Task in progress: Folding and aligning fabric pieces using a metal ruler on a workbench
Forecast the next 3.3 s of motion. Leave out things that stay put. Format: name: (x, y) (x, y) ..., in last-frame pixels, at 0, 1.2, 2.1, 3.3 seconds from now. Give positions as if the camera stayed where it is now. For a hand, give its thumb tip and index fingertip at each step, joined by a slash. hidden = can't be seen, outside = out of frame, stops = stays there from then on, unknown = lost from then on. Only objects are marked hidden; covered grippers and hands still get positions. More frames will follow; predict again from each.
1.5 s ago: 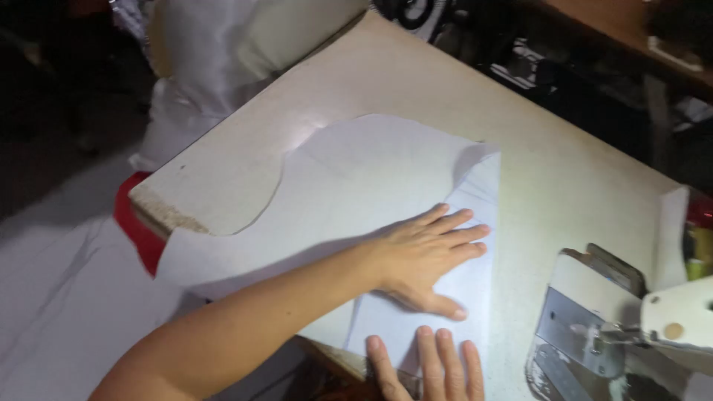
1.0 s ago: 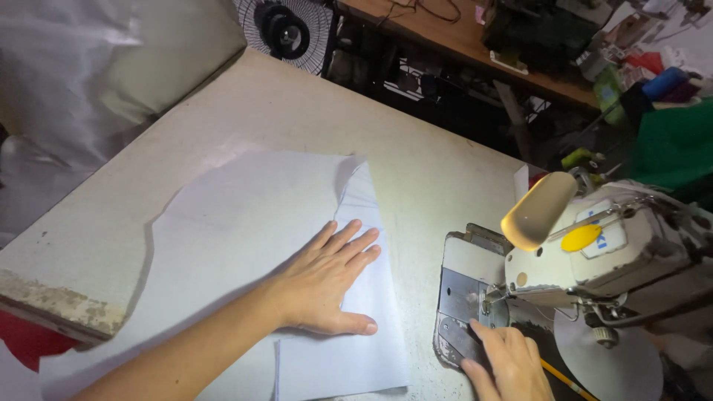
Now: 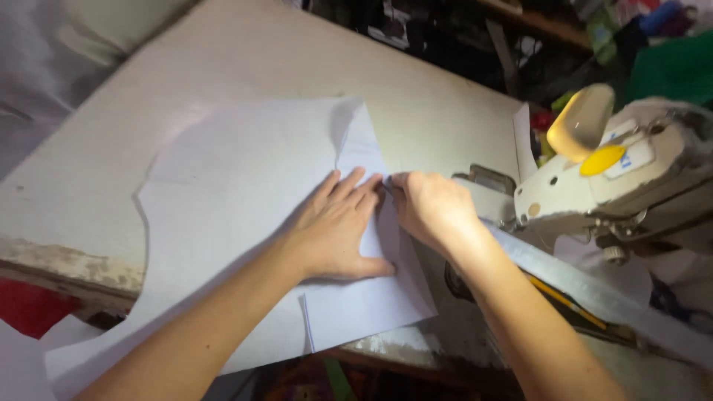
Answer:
white fabric pattern piece: (256, 217) (247, 212) (232, 274) (341, 246)
metal ruler: (568, 284) (559, 332) (523, 348) (514, 280)
left hand: (396, 272)/(379, 191) (390, 270)/(379, 189) (286, 139)/(207, 120) (354, 243)/(342, 182)
right hand: (394, 189)/(393, 189) (420, 231)/(413, 211) (520, 354)/(504, 318) (442, 274)/(427, 219)

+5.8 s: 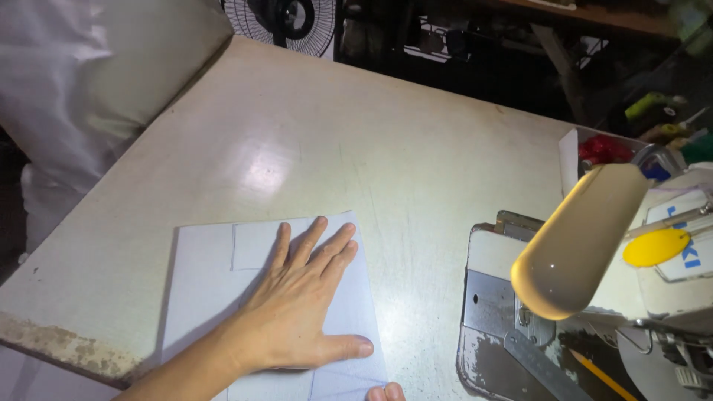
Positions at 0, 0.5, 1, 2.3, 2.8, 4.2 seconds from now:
white fabric pattern piece: (267, 356) (264, 366) (269, 379) (152, 319) outside (287, 400)
metal ruler: (551, 373) (551, 373) (544, 378) (206, 241) (539, 379) outside
left hand: (370, 350)/(355, 245) (368, 357)/(350, 243) (367, 362)/(348, 241) (202, 266)/(223, 236) (375, 375)/(340, 249) (379, 365)/(341, 242)

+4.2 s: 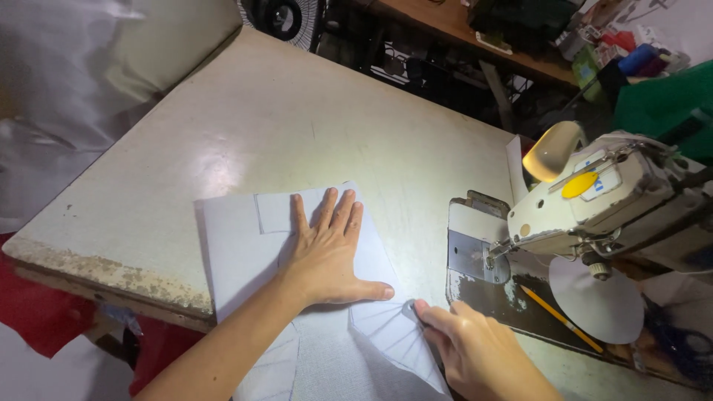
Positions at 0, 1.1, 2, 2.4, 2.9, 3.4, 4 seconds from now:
white fabric pattern piece: (315, 329) (320, 326) (323, 326) (320, 325) (319, 321) (328, 213) (322, 201)
metal ruler: (546, 384) (512, 349) (500, 329) (515, 338) (554, 389) (490, 313) (490, 313)
left hand: (394, 295)/(359, 202) (397, 300)/(362, 204) (395, 300)/(361, 204) (391, 299)/(359, 206) (398, 294)/(358, 203) (325, 156)/(270, 138) (334, 285)/(337, 271)
right hand: (427, 332)/(414, 307) (393, 247)/(388, 229) (372, 216)/(365, 209) (383, 241)/(376, 229) (445, 334)/(430, 311) (458, 335)/(457, 304) (435, 248)/(448, 212)

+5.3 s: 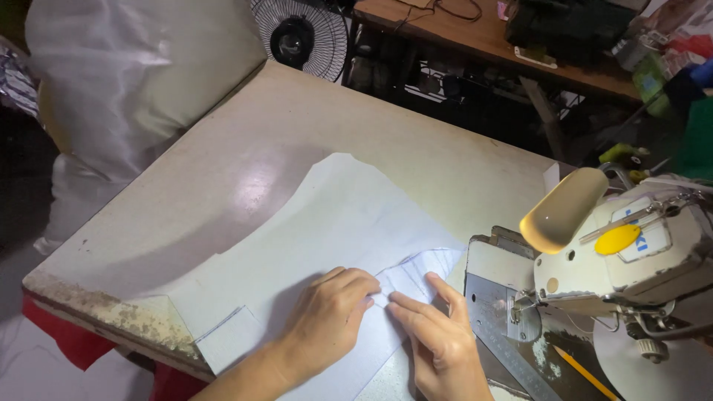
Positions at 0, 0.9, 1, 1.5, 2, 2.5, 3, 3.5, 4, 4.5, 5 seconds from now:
white fabric pattern piece: (317, 256) (309, 251) (308, 250) (306, 248) (309, 245) (306, 246) (302, 251) (298, 258) (300, 274) stops
metal ruler: (518, 368) (518, 368) (518, 368) (518, 368) (518, 368) (518, 368) (518, 368) (518, 368) (521, 366) outside outside
left hand: (366, 302)/(378, 289) (373, 287)/(385, 282) (365, 284)/(378, 286) (346, 290)/(373, 289) (344, 296)/(369, 299) (360, 313)/(370, 305) (359, 324)/(382, 299) (381, 349)/(382, 314) (379, 377)/(384, 341) (380, 383)/(380, 334) (378, 378)/(384, 298)
right hand: (409, 324)/(392, 310) (408, 316)/(398, 290) (410, 316)/(396, 292) (409, 317)/(387, 295) (405, 319)/(386, 294) (404, 321)/(383, 294) (426, 312)/(395, 298) (495, 351)/(480, 304) (534, 383)/(522, 359) (438, 365)/(420, 332) (397, 343)/(381, 324)

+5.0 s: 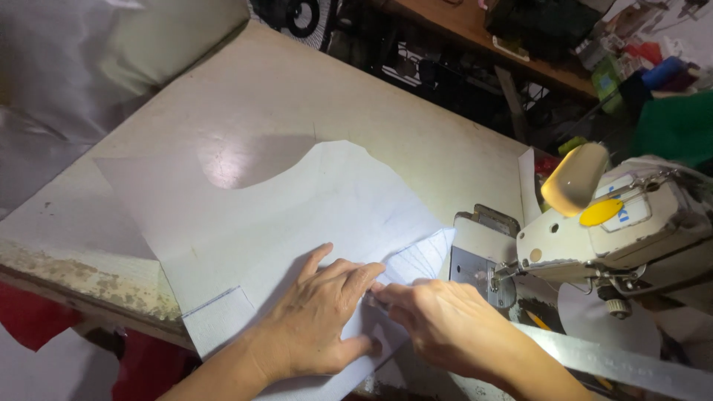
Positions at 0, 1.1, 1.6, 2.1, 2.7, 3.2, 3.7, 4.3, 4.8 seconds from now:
metal ruler: (579, 354) outside outside (563, 325) stops
left hand: (375, 345)/(383, 270) (363, 314)/(373, 301) (381, 314)/(355, 311) (382, 314)/(393, 275) (382, 315)/(390, 281) (383, 310)/(386, 285) (384, 309)/(381, 293) (384, 307)/(380, 295) (380, 308)/(377, 298)
right hand: (395, 311)/(376, 295) (409, 344)/(390, 314) (487, 357)/(477, 330) (410, 303)/(424, 268) (404, 304)/(403, 287) (406, 307)/(397, 292) (402, 309)/(393, 295) (401, 304)/(393, 297) (419, 314)/(396, 291)

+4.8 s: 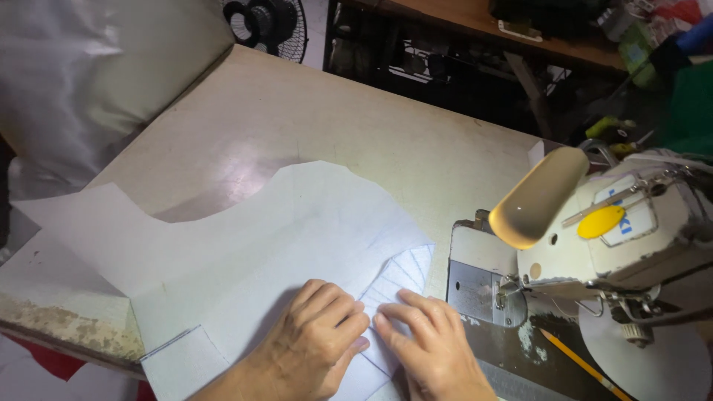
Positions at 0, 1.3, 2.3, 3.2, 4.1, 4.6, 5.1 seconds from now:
white fabric pattern piece: (256, 267) (274, 273) (278, 277) (281, 265) (277, 264) (271, 264) (269, 266)
left hand: (365, 339)/(358, 330) (389, 376)/(369, 343) (381, 353)/(363, 346) (369, 326)/(354, 314) (354, 315)/(346, 321) (350, 317)/(345, 321) (357, 317)/(366, 319)
right hand: (402, 348)/(379, 320) (455, 352)/(430, 342) (451, 353)/(431, 327) (406, 398)/(390, 365) (408, 394)/(388, 363) (400, 394)/(386, 366) (409, 398)/(387, 367)

